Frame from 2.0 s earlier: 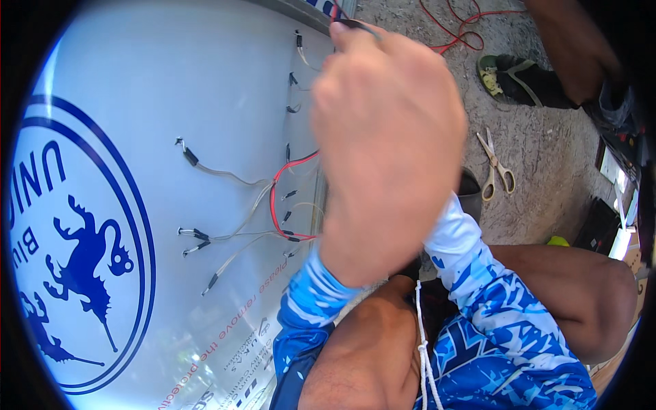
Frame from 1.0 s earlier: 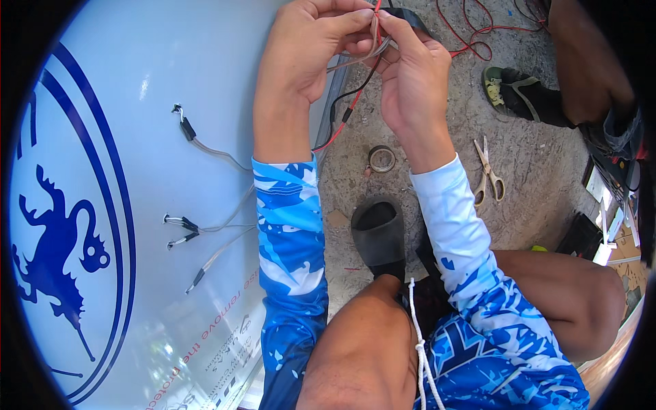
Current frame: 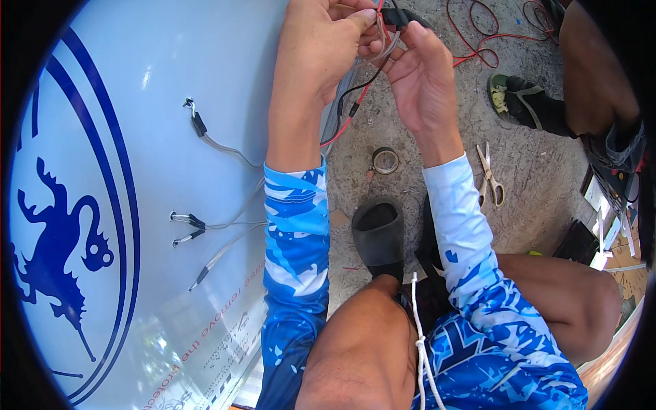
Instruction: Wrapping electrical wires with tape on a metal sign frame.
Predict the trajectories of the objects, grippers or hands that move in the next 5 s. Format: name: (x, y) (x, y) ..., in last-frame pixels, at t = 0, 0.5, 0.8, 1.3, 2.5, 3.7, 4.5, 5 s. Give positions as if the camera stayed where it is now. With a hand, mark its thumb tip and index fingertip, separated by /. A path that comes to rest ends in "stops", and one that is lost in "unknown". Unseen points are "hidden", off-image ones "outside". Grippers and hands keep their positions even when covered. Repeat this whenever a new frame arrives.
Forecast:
black electrical tape strip: (400, 17) (403, 17) (413, 18) (432, 24) outside (420, 30) (397, 31) (374, 33)
bundle of red, black and clear wires: (382, 43) (386, 40) (391, 41) (406, 43) (355, 15) (390, 3) (378, 4) (369, 48)
left hand: (367, 11)/(374, 13) (358, 12)/(365, 11) (361, 10)/(365, 9) (378, 13)/(382, 11) outside outside (355, 2)/outside (340, 4)/outside
right hand: (410, 24)/(386, 18) (407, 17)/(386, 19) (412, 16)/(404, 14) (428, 24)/(422, 17) outside (391, 26)/(398, 11) (417, 8)/outside (381, 7)/(362, 5)

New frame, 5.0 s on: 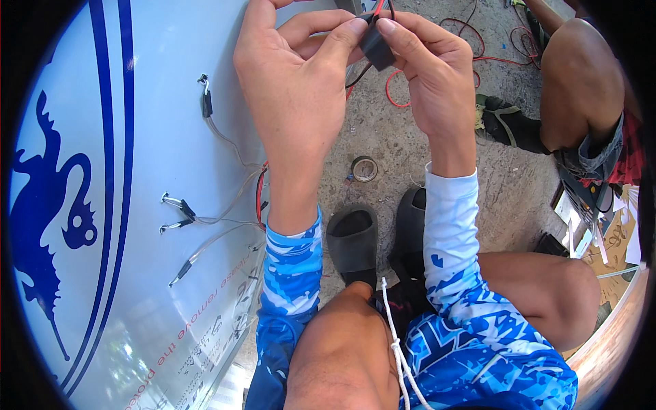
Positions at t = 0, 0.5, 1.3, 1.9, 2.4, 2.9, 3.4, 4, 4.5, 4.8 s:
black electrical tape strip: (376, 46) (372, 35) (357, 37) (346, 19) (350, 28) (358, 31) (347, 29) (331, 29) (320, 30) (324, 27)
bundle of red, black and clear wires: (369, 59) (368, 56) (371, 29) (370, 45) (366, 52) (370, 55) (363, 56) (359, 58) (363, 59) (365, 55)
left hand: (351, 15)/outside (348, 22)/outside (364, 55)/(323, 27) (335, 48)/(311, 31) (344, 27)/(341, 22) (336, 30)/(324, 23) (324, 31)/(311, 25) (310, 30)/(300, 23) (347, 33)/(310, 16) (353, 31)/(305, 17)
right hand: (386, 23)/(368, 19) (373, 20)/(362, 17) (374, 14)/(358, 10) (371, 20)/(356, 15) (378, 23)/(359, 19) (365, 16)/(357, 26) (383, 15)/(361, 20) (353, 30)/(340, 19) (372, 29)/(362, 18) (370, 29)/(358, 24)

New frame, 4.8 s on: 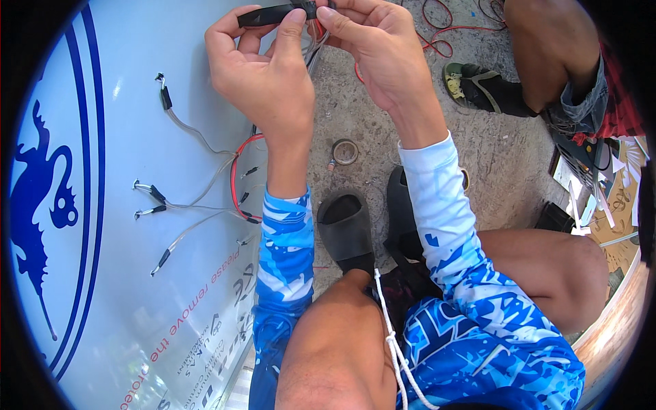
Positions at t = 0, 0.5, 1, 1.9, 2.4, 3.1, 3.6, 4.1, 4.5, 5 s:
black electrical tape strip: (272, 14) (278, 11) (299, 7) (316, 8) (310, 7) (318, 15) (308, 8) (295, 10) (278, 5) (282, 4)
bundle of red, black and clear wires: (317, 33) (321, 33) (321, 33) (316, 30) (312, 31) (313, 39) (292, 45) (321, 41) (297, 31) (303, 32)
left hand: (300, 13)/(253, 9) (308, 6)/(265, 4) (311, 12)/(303, 10) (292, 4)/(302, 1) (281, 0)/outside (297, 5)/(293, 7) (315, 11)/(293, 11) (318, 7)/(288, 4) outside/(268, 1) (276, 6)/(273, 3)
right hand: (317, 7)/(306, 5) (317, 8)/(306, 11) (313, 6)/(304, 4) outside outside/(301, 0) (307, 5)/(295, 0) (298, 10)/(281, 8) (293, 4)/(281, 8) outside/(283, 9) outside/(279, 7)

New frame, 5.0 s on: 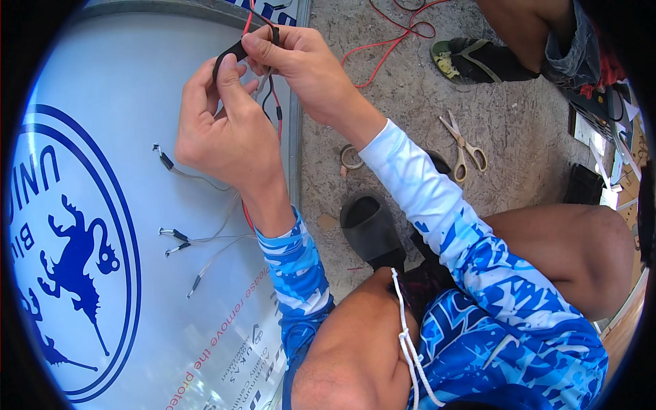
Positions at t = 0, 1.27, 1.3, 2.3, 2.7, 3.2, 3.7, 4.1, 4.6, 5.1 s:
black electrical tape strip: (235, 51) (208, 68) (206, 68) (214, 61) (223, 56) (218, 52) (223, 50) (219, 54) (223, 49) (242, 40)
bundle of red, black and clear wires: (264, 68) (254, 74) (253, 74) (256, 68) (263, 66) (260, 65) (259, 56) (250, 32) (269, 59) (275, 55)
left hand: (229, 58)/(226, 54) (223, 52)/(212, 61) (221, 52)/(211, 60) (227, 45)/(213, 56) (236, 46)/(218, 52) (231, 42)/(217, 50) (232, 37)/(223, 50) (230, 42)/(216, 52) (234, 34)/(228, 41) (248, 29)/(242, 33)
right hand: (242, 41)/(237, 52) (234, 47)/(227, 51) (235, 45)/(228, 50) (236, 39)/(231, 46) (244, 33)/(237, 41) (250, 30)/(253, 17) (253, 34)/(263, 22) (239, 36)/(239, 47) (249, 23)/(244, 39) (269, 17)/(264, 28)

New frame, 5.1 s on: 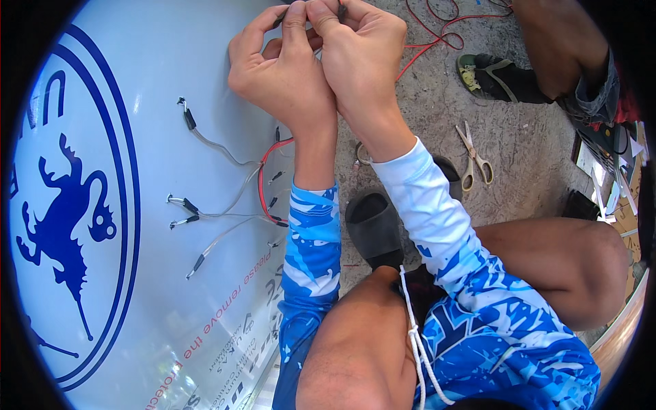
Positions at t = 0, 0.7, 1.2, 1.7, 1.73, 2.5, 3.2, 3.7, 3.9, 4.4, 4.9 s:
black electrical tape strip: (281, 17) (305, 6) (310, 10) (301, 15) (302, 15) (312, 16) (298, 23) (275, 23) (282, 27) (286, 25) (280, 18)
bundle of red, black and clear wires: (313, 39) (341, 44) (332, 42) (309, 45) (310, 45) (319, 41) (321, 45) (313, 51) (307, 57) (305, 52) (301, 41)
left hand: (290, 7)/(282, 10) (314, 12)/(298, 12) (304, 13)/(299, 12) (278, 20)/(284, 19) (278, 20)/(280, 21) (290, 11)/(291, 11) (302, 24)/(295, 20) (282, 19)/(289, 16) (270, 26)/(279, 24) (271, 24)/(278, 21) (261, 22)/(262, 17)
right hand: outside/(306, 10) outside (330, 10)/(317, 3) (310, 22)/(288, 10) (311, 21)/(288, 9) (318, 16)/(302, 7) (319, 21)/(300, 11) (298, 10)/outside (294, 19)/outside (289, 16)/outside (289, 7)/(291, 2)

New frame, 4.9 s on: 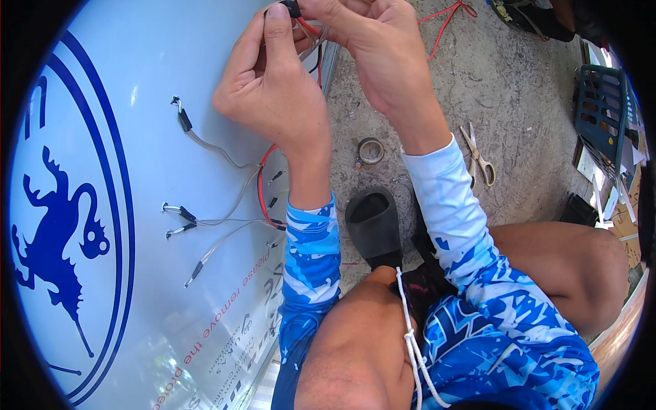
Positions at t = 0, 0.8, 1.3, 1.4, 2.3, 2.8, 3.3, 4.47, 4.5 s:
black electrical tape strip: (290, 8) (278, 10) (302, 2) (301, 4) (307, 5) (310, 5) hidden hidden hidden
bundle of red, black and clear wires: (312, 33) (311, 62) (330, 47) (329, 50) (347, 46) (325, 74) (326, 91) (303, 144) (298, 146)
left hand: (270, 11)/(270, 7) (267, 21)/(276, 14) (284, 9)/(311, 3) (284, 9)/(312, 3) (306, 3)/(320, 3) (290, 2)/(315, 5) (297, 8)/(308, 2) (275, 396)/outside (282, 397)/outside
right hand: outside (286, 9)/(285, 15) (307, 3)/(298, 12) (310, 3)/(300, 11) outside outside outside/(308, 3) outside outside/(306, 1)

